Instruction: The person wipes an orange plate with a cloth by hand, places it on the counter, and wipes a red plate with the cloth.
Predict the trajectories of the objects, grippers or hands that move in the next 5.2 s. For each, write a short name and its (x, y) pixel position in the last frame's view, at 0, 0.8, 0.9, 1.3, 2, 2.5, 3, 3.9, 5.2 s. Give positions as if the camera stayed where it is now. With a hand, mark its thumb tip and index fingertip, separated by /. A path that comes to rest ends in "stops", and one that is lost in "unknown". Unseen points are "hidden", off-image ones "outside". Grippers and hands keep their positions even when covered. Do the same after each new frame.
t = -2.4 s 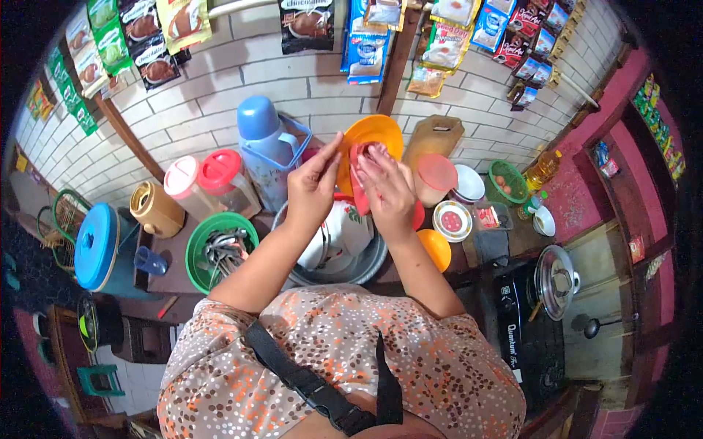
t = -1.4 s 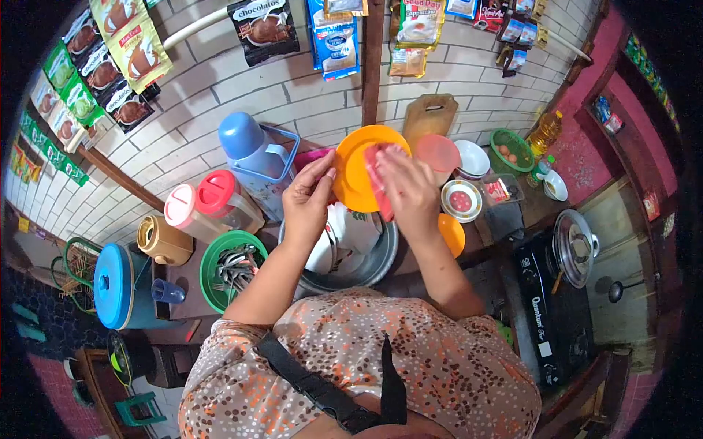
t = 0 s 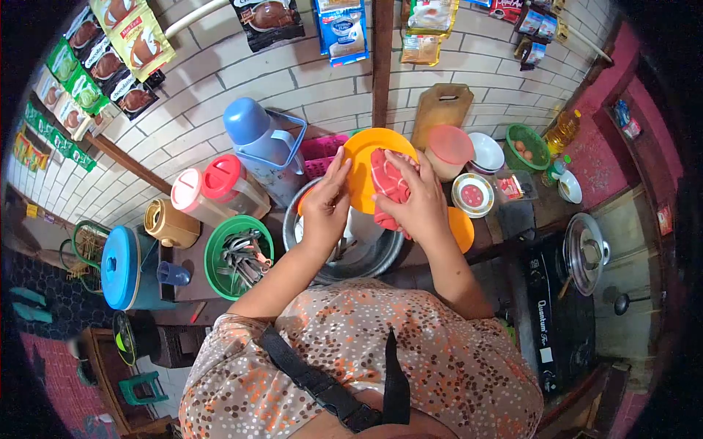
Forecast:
orange plastic plate: (376, 169) (378, 167) (378, 169) (388, 155) (404, 153) (415, 144) (410, 145) (415, 147) (412, 161)
red checked cloth: (391, 187) (400, 178) (405, 166) (390, 174) (400, 158) (400, 162) (394, 171) (401, 161) (407, 164)
left hand: (345, 190)/(351, 162) (348, 183)/(347, 158) (352, 184)/(351, 158) (350, 181)/(355, 151) (364, 179)/(373, 145) (373, 176)/(377, 140) (364, 174)/(366, 136) (368, 175)/(369, 138) (373, 185)/(370, 147)
right hand: (379, 200)/(390, 152) (395, 186)/(397, 148) (400, 173)/(406, 136) (382, 189)/(382, 158) (398, 167)/(399, 134) (403, 179)/(398, 142) (401, 188)/(395, 152) (404, 184)/(397, 146) (409, 185)/(405, 145)

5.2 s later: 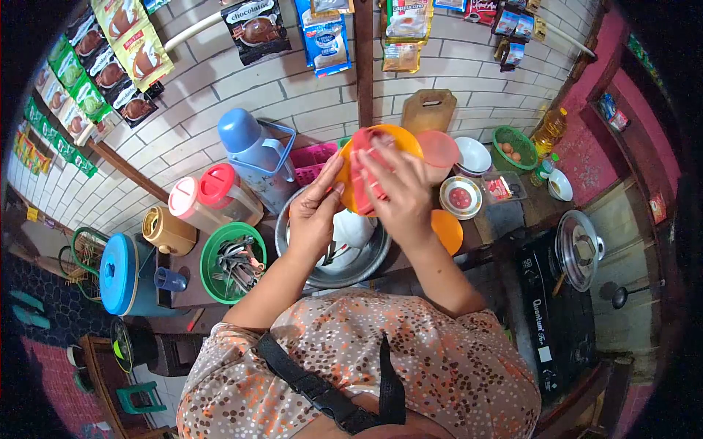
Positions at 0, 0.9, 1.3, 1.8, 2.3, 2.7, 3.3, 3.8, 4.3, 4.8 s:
orange plastic plate: (377, 167) (372, 163) (368, 168) (362, 161) (359, 159) (355, 164) (362, 177) (368, 176) (357, 168) (364, 164)
red checked cloth: (368, 169) (366, 168) (373, 163) (358, 179) (347, 187) (343, 192) (373, 193) (375, 197) (372, 192) (354, 196)
left hand: (341, 190)/(337, 156) (334, 181)/(330, 150) (338, 185)/(337, 155) (332, 185)/(332, 154) (327, 184)/(327, 153) (323, 186)/(323, 159) (332, 189)/(330, 162) (338, 189)/(333, 162) (322, 185)/(318, 157) (326, 182)/(319, 154)
right hand: (374, 189)/(362, 152) (373, 187)/(360, 154) (376, 176)/(366, 146) (358, 179)/(353, 160) (347, 192)/(341, 176) (343, 197)/(335, 180) (374, 200)/(368, 182) (375, 209)/(365, 192) (376, 205)/(365, 183) (356, 209)/(344, 189)

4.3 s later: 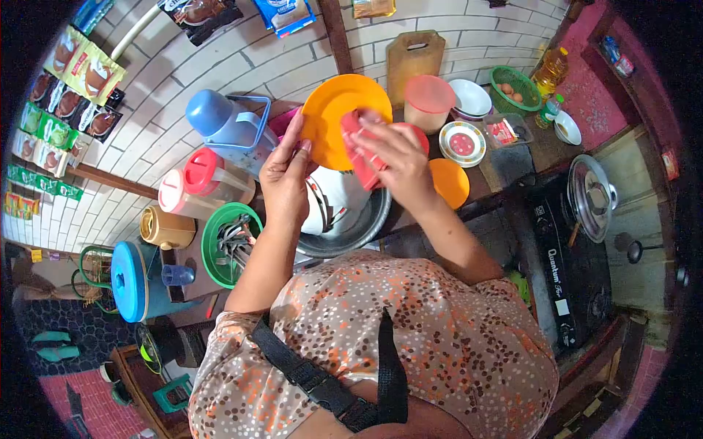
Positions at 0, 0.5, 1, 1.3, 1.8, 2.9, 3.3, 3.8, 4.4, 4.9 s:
orange plastic plate: (344, 121) (351, 115) (347, 112) (351, 110) (337, 125) (350, 122) (351, 129) (349, 122) (355, 135) (351, 142)
red checked cloth: (365, 145) (344, 152) (342, 145) (339, 150) (389, 128) (378, 119) (375, 123) (386, 122) (381, 125) (381, 129)
left hand: (307, 147)/(298, 117) (310, 142)/(298, 113) (311, 139)/(299, 110) (314, 143)/(303, 111) (314, 142)/(297, 105) (327, 145)/(318, 115) (329, 149)/(324, 116) (314, 140)/(303, 108) (321, 151)/(319, 123) (323, 161)/(329, 153)
right hand: (373, 159)/(355, 136) (349, 167)/(331, 145) (341, 180)/(334, 142) (335, 188)/(328, 147) (375, 137)/(375, 107) (369, 124)/(382, 90) (369, 123)/(371, 101) (377, 121)/(382, 100) (370, 125)/(372, 109) (374, 128)/(374, 113)

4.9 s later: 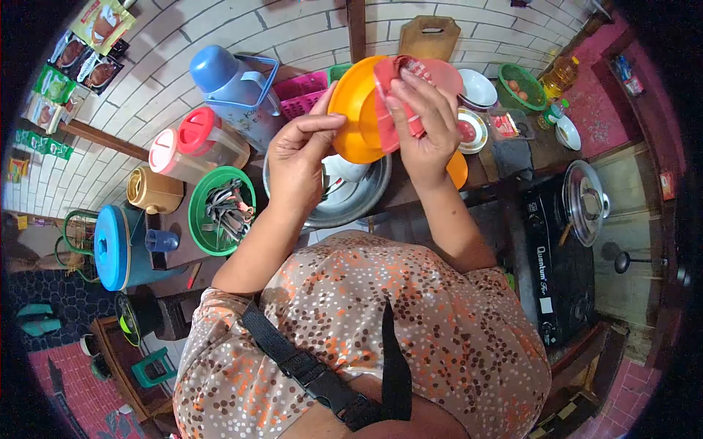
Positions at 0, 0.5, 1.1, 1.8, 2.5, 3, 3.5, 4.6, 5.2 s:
orange plastic plate: (365, 110) (369, 107) (371, 111) (358, 114) (368, 98) (356, 85) (369, 92) (368, 70) (374, 88)
red checked cloth: (398, 101) (406, 104) (397, 97) (378, 103) (405, 86) (409, 92) (407, 76) (395, 106) (428, 87)
left hand: (331, 127)/(340, 118) (338, 130)/(344, 133) (347, 123)/(346, 97) (343, 125)/(343, 96) (339, 124)/(340, 96) (313, 110)/(311, 87) (330, 105)/(328, 79) (310, 85)/(305, 63) (317, 105)/(321, 84)
right hand: (389, 100)/(394, 84) (398, 103)/(404, 87) (392, 101)/(396, 82) (366, 113)/(368, 90) (392, 82)/(400, 61) (404, 80)/(412, 64) (398, 76)/(401, 55) (383, 125)/(382, 110) (420, 83)/(430, 67)

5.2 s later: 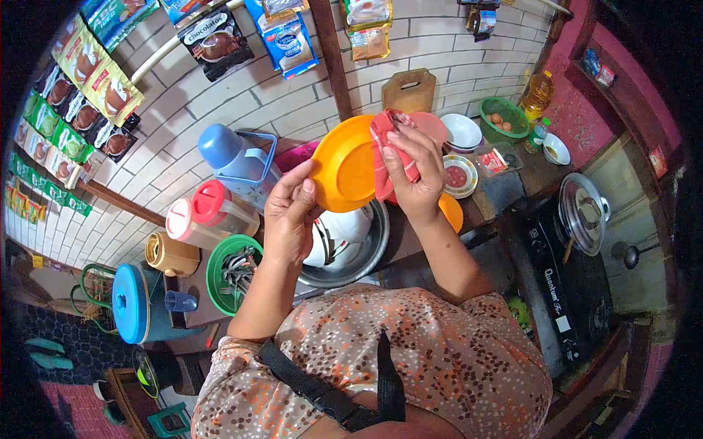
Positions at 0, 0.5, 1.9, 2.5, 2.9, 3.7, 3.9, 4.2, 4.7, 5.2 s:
orange plastic plate: (350, 162) (348, 162) (353, 158) (361, 147) (355, 151) (354, 165) (346, 162) (346, 157) (351, 149) (360, 159)
red checked cloth: (392, 154) (347, 157) (389, 162) (385, 152) (384, 154) (381, 157) (372, 166) (364, 172) (367, 163) (378, 168)
left hand: (305, 183)/(307, 164) (316, 181)/(316, 162) (309, 169)/(310, 151) (349, 193)/(360, 177) (358, 195)/(371, 170) (350, 196)/(360, 179) (343, 186)/(352, 169) (341, 183)/(350, 166) (342, 180)/(353, 168) (350, 191)/(362, 183)
right hand: (386, 151)/(391, 136) (340, 172)/(336, 150) (383, 162)/(389, 147) (381, 143)/(388, 125) (382, 152)/(383, 135) (378, 151)/(375, 140) (371, 162)/(370, 149) (358, 176)/(363, 153) (355, 178)/(350, 157) (382, 145)/(374, 125)

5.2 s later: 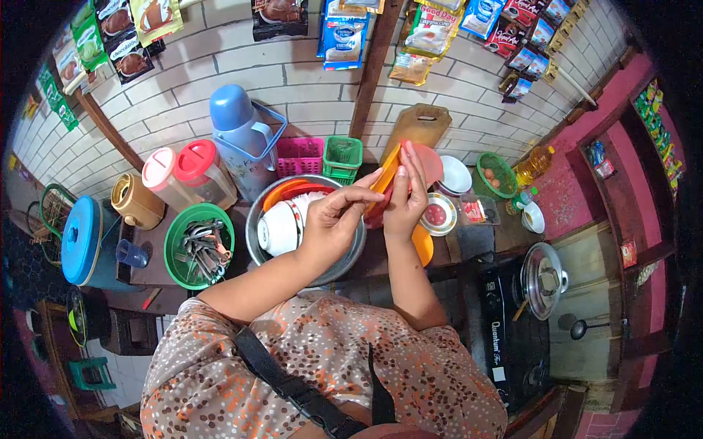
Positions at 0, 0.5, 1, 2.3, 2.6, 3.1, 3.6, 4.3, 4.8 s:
orange plastic plate: (386, 176) (381, 176) (387, 172) (365, 196) (376, 179) (397, 210) (380, 196) (361, 182) (370, 216)
red checked cloth: (391, 189) (382, 197) (403, 193) (398, 215) (398, 216) (413, 173) (391, 217) (356, 223) (392, 197)
left hand: (365, 202)/(380, 198) (364, 199)/(373, 199) (372, 212)/(383, 225) (362, 197)/(376, 172) (384, 215)/(391, 167) (399, 254)/(416, 205) (381, 223)/(395, 180) (354, 201)/(364, 156) (368, 213)/(376, 177)
right hand: (403, 169)/(401, 149) (393, 189)/(398, 171) (399, 196)/(414, 170) (380, 215)/(394, 187) (386, 217)/(406, 193) (407, 185)/(416, 167) (386, 222)/(402, 197) (349, 212)/(361, 192) (386, 197)/(401, 182)

